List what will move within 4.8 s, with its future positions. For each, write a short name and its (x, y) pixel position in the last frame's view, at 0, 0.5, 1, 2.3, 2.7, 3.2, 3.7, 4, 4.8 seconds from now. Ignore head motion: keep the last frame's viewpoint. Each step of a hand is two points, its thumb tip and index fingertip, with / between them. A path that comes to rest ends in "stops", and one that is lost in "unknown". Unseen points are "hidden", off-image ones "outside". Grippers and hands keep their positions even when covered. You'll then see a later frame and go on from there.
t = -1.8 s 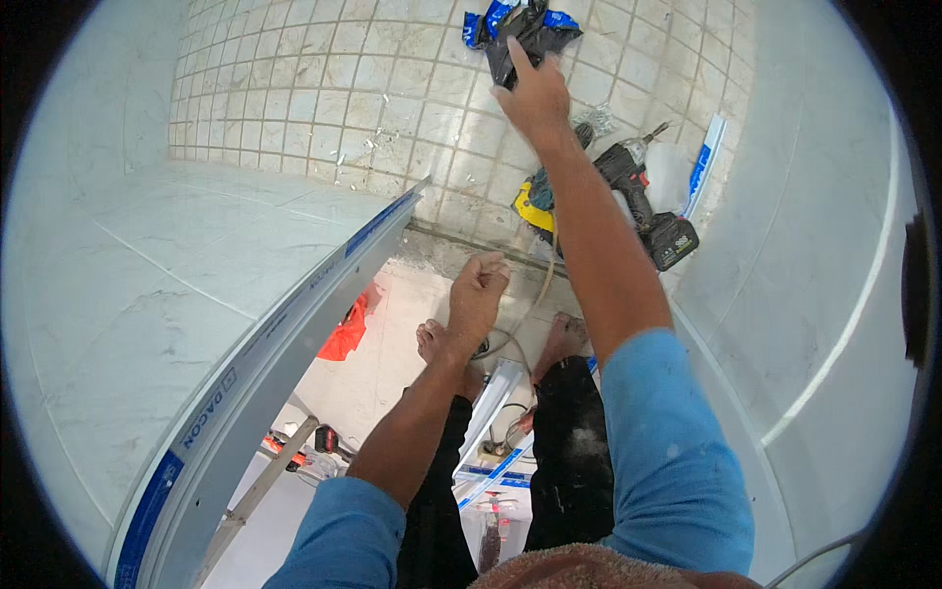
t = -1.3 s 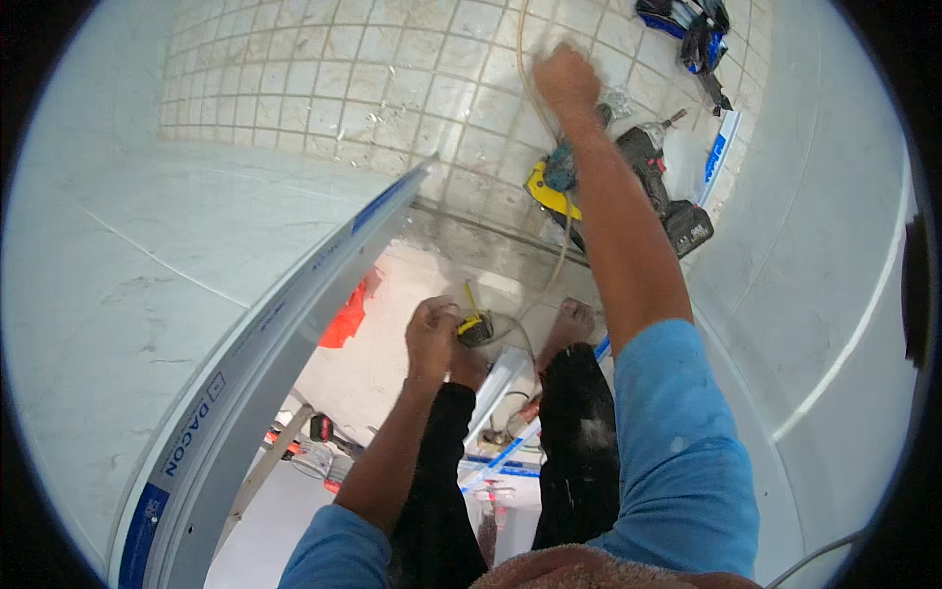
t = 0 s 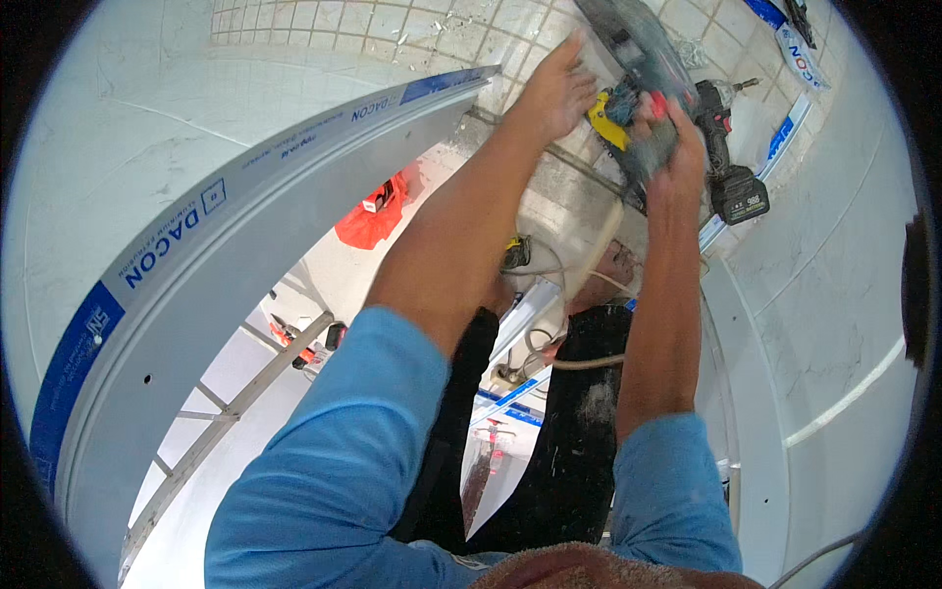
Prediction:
gray corded rotary hammer drill: (645, 62) (651, 269) (635, 234) (611, 208) (611, 207) (609, 207) (608, 207) (607, 207) (582, 192)
left hand: (574, 33)/(589, 58) (637, 196)/(652, 205) (592, 166)/(618, 175) (555, 145)/(577, 147) (555, 146)/(577, 148) (554, 145)/(576, 147) (553, 145)/(578, 149) (553, 145)/(572, 147) (518, 125)/(548, 129)
right hand: (672, 99)/(656, 92) (664, 361)/(667, 322) (664, 305)/(669, 283) (645, 268)/(654, 248) (645, 270)/(652, 249) (644, 270)/(652, 247) (642, 269)/(652, 248) (642, 270)/(651, 249) (618, 251)/(621, 235)

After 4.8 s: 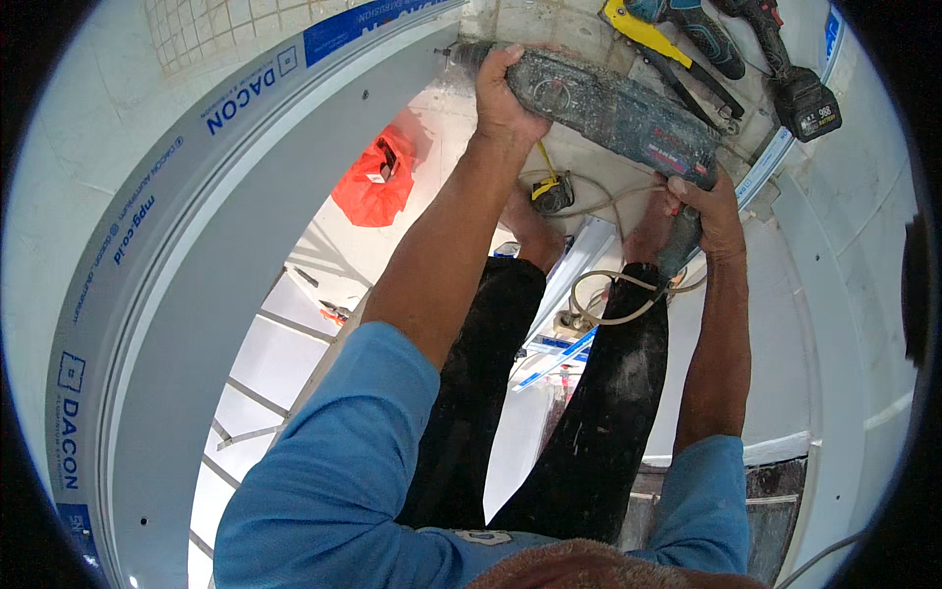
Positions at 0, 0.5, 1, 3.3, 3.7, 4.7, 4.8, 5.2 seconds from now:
gray corded rotary hammer drill: (612, 113) (616, 108) (646, 126) hidden hidden hidden hidden hidden
long silver screw: hidden hidden hidden hidden hidden hidden (394, 205) (501, 180)
left hand: (509, 48)/(548, 45) (509, 47)/(550, 45) (557, 58)/(587, 59) (388, 133)/(385, 130) (351, 176)/(356, 171) (361, 178)/(364, 173) (384, 182)/(391, 175) (442, 162)/(459, 158)
right hand: (672, 182)/(671, 159) (677, 176)/(677, 150) (703, 195)/(702, 169) (729, 55)/(745, 36) (532, 146)/(537, 127) (395, 181)/(403, 187) (424, 175)/(435, 184) (530, 159)/(534, 142)

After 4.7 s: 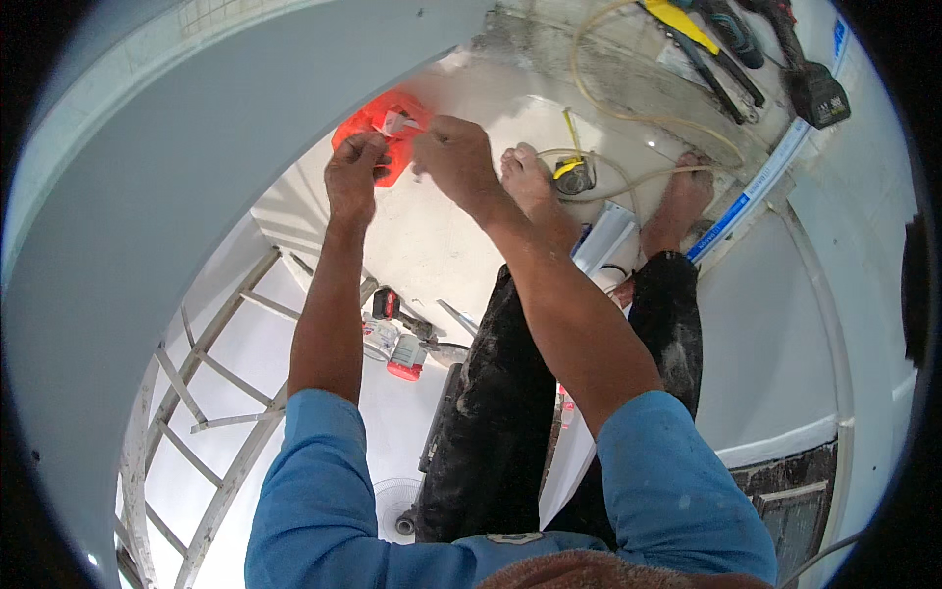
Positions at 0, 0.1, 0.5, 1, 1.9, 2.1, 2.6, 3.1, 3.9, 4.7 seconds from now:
red wall plug: hidden hidden (495, 121) (519, 113) (530, 117) (519, 109) (516, 113) (504, 48) (478, 11) (472, 14)
long silver screw: hidden (412, 166) (541, 129) (558, 133) (563, 131) (555, 122) (539, 120) (521, 57) (499, 15) (487, 16)
left hand: (377, 139)/(380, 136) (405, 138)/(412, 135) (475, 114)/(491, 114) (498, 109)/(513, 104) (507, 110)/(524, 107) (500, 107)/(515, 103) (498, 106)/(513, 102) (489, 45)/(501, 45) (477, 14)/(491, 4) (472, 23)/(490, 10)
right hand: (418, 135)/(426, 145) (453, 128)/(463, 140) (573, 109)/(576, 95) (559, 136)/(565, 118) (557, 131)/(576, 98) (553, 127)/(575, 95) (549, 122)/(565, 96) (533, 66)/(541, 72) (515, 18)/(517, 22) (500, 18)/(503, 21)

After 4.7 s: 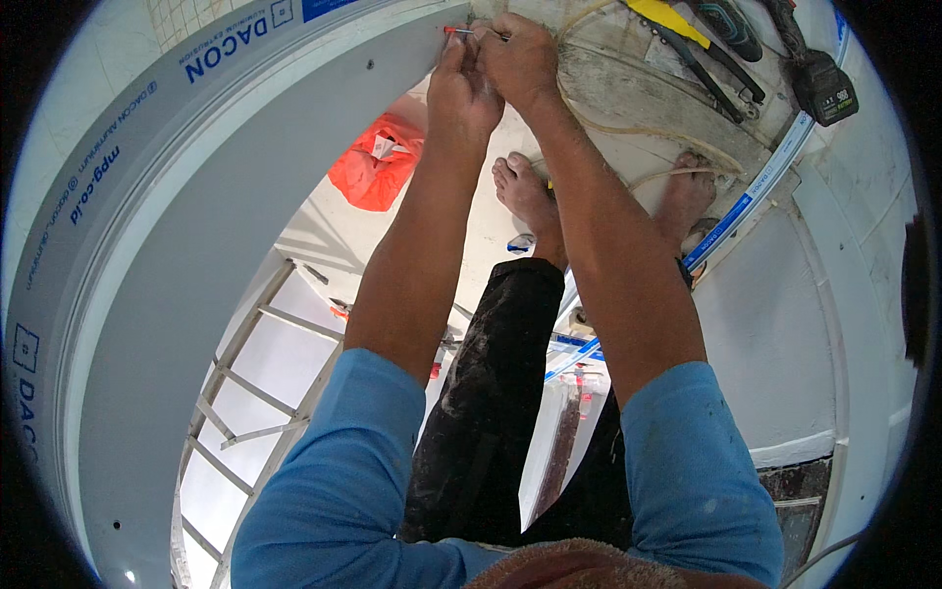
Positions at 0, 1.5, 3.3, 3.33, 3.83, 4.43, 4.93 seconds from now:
teal cordless drill: (718, 18) (718, 18) (718, 18) (718, 18) (718, 18) outside (645, 118)
left hand: (449, 40)/(467, 23) (571, 241)/(593, 234) (563, 237)/(588, 230) (569, 241)/(589, 232) (564, 227)/(586, 217) (584, 220)/(607, 215) (458, 33)/(471, 23)
right hand: (476, 33)/(481, 35) (457, 23)/(466, 31) (467, 36)/(475, 38) (467, 33)/(477, 36) (467, 37)/(486, 39) (734, 37)/outside (685, 173)/(697, 115)

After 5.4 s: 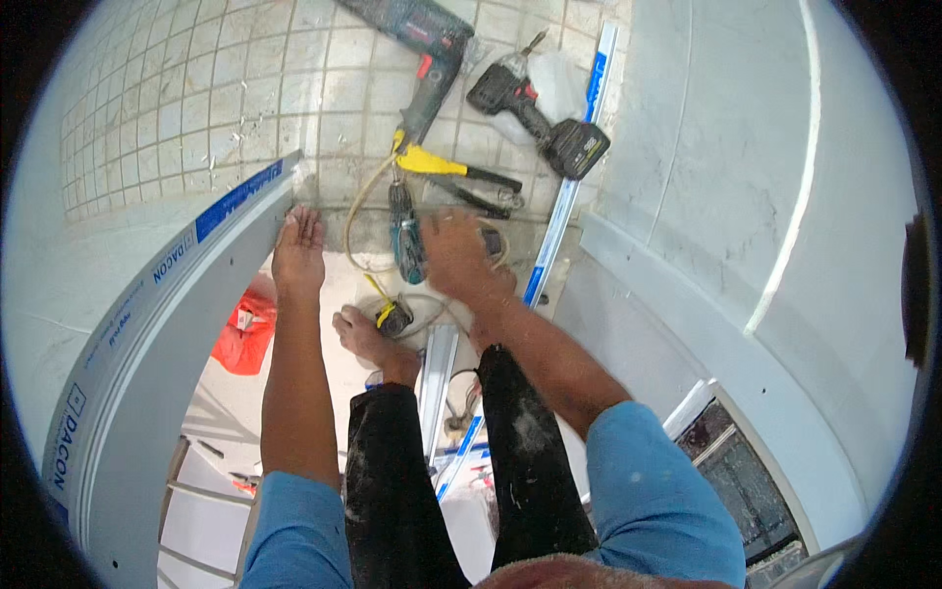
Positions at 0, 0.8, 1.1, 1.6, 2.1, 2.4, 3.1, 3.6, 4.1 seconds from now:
teal cordless drill: (411, 243) (415, 240) (415, 240) (416, 244) (426, 263) (399, 224) stops
left hand: (291, 216)/(302, 205) (293, 213)/(303, 199) (293, 217)/(299, 205) (290, 207)/(297, 198) (343, 220)/(372, 209) (337, 203)/(334, 187) (345, 210)/(326, 180) (338, 206)/(333, 188) (341, 199)/(343, 190)
right hand: (431, 245)/(429, 224) (300, 210)/(298, 209) (292, 219)/(291, 210) (447, 249)/(420, 210) (429, 301)/(429, 255) (388, 254)/(386, 235) (385, 253)/(380, 234) stops

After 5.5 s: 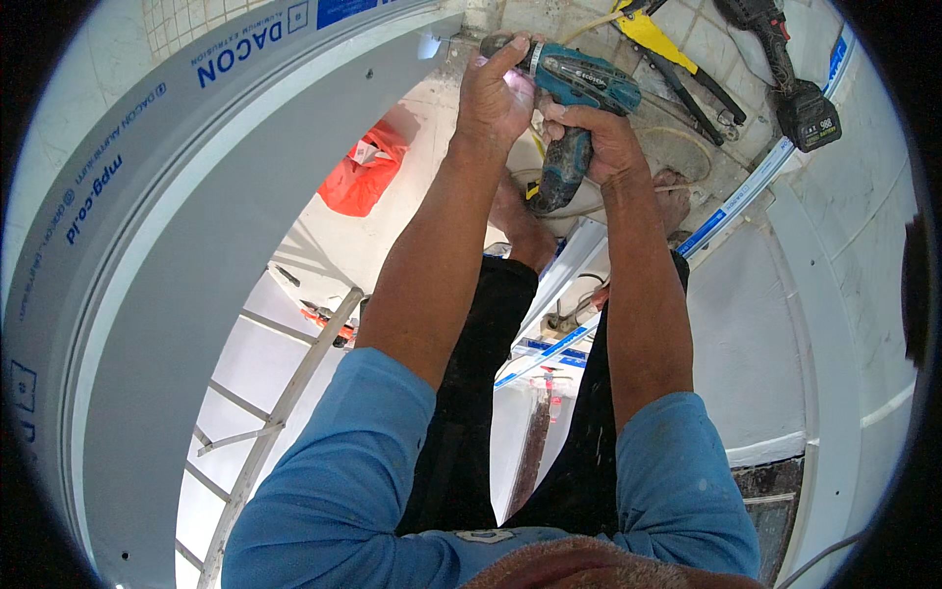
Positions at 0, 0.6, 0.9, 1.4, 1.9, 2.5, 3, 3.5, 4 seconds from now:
teal cordless drill: (581, 82) (576, 79) (574, 81) (571, 80) (570, 80) (567, 78) (566, 80) (565, 79) (448, 214)
left hand: (517, 39)/(519, 31) (512, 38)/(512, 29) (508, 38)/(512, 28) (503, 37)/(515, 33) (502, 39)/(510, 31) (499, 38)/(511, 34) (499, 37)/(508, 33) (499, 40)/(512, 36) (403, 163)/(417, 160)
right hand: (557, 108)/(549, 102) (550, 110)/(543, 92) (548, 109)/(540, 91) (543, 109)/(536, 92) (539, 109)/(533, 92) (539, 110)/(532, 94) (536, 110)/(531, 94) (537, 112)/(534, 94) (422, 198)/(439, 119)

